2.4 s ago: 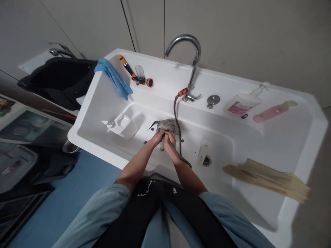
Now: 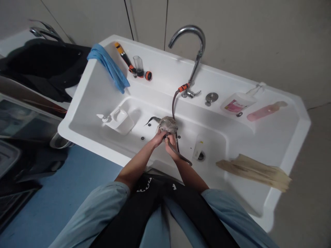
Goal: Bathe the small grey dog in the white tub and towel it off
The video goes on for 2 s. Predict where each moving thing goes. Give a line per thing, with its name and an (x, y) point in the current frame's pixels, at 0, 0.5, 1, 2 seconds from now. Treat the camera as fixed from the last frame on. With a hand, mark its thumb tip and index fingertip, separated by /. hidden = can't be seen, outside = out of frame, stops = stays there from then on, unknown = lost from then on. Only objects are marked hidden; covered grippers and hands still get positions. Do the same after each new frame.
dark hose with orange connector: (178, 145) (179, 145) (184, 140) (175, 155)
right hand: (165, 137)/(166, 137) (168, 132)/(166, 134) (162, 130)/(162, 130) (166, 140)/(165, 134)

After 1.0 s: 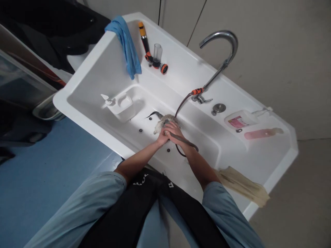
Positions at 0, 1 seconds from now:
dark hose with orange connector: (184, 142) (173, 154)
left hand: (174, 132)/(169, 128) (169, 127)/(166, 126)
right hand: (166, 128)/(165, 127) (168, 139)/(167, 132)

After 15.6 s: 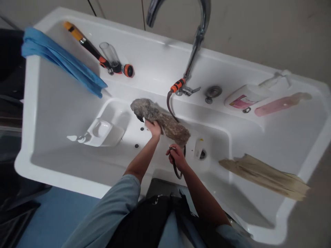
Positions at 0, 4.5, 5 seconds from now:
dark hose with orange connector: (177, 169) (152, 163) (152, 163)
right hand: (168, 149)/(170, 147) (148, 146)/(153, 145) (151, 141)/(155, 141)

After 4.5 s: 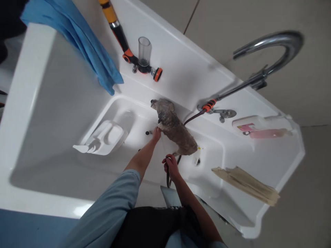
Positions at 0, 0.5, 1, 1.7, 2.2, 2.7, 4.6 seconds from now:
dark hose with orange connector: (169, 176) (167, 175) (173, 174) (191, 164) (180, 178) (167, 184) (147, 182)
small squeeze bottle with yellow cap: (197, 156) (197, 156) (197, 156) (194, 158) (186, 160) (172, 163) hidden
white pump jug: (106, 138) (106, 138) (106, 138) (106, 138) (106, 138) (106, 138) (163, 166)
right hand: (165, 158)/(167, 156) (165, 151)/(168, 150) (188, 150)/(187, 152) (192, 160)/(194, 160) unknown

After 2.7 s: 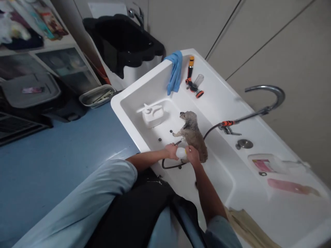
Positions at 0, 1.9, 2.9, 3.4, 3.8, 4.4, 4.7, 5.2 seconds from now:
dark hose with orange connector: (170, 167) (157, 156) (155, 154) stops
small squeeze bottle with yellow cap: (182, 153) hidden (165, 150) stops
white pump jug: (154, 115) (173, 155) (178, 157) stops
left hand: (176, 161)/(176, 149) (161, 148)/(165, 139) (159, 150)/(166, 145) stops
right hand: (186, 148)/(185, 152) (181, 160)/(184, 153) (169, 155)/(171, 154) (168, 154)/(171, 153) (169, 155)/(172, 153) (168, 153)/(172, 152) stops

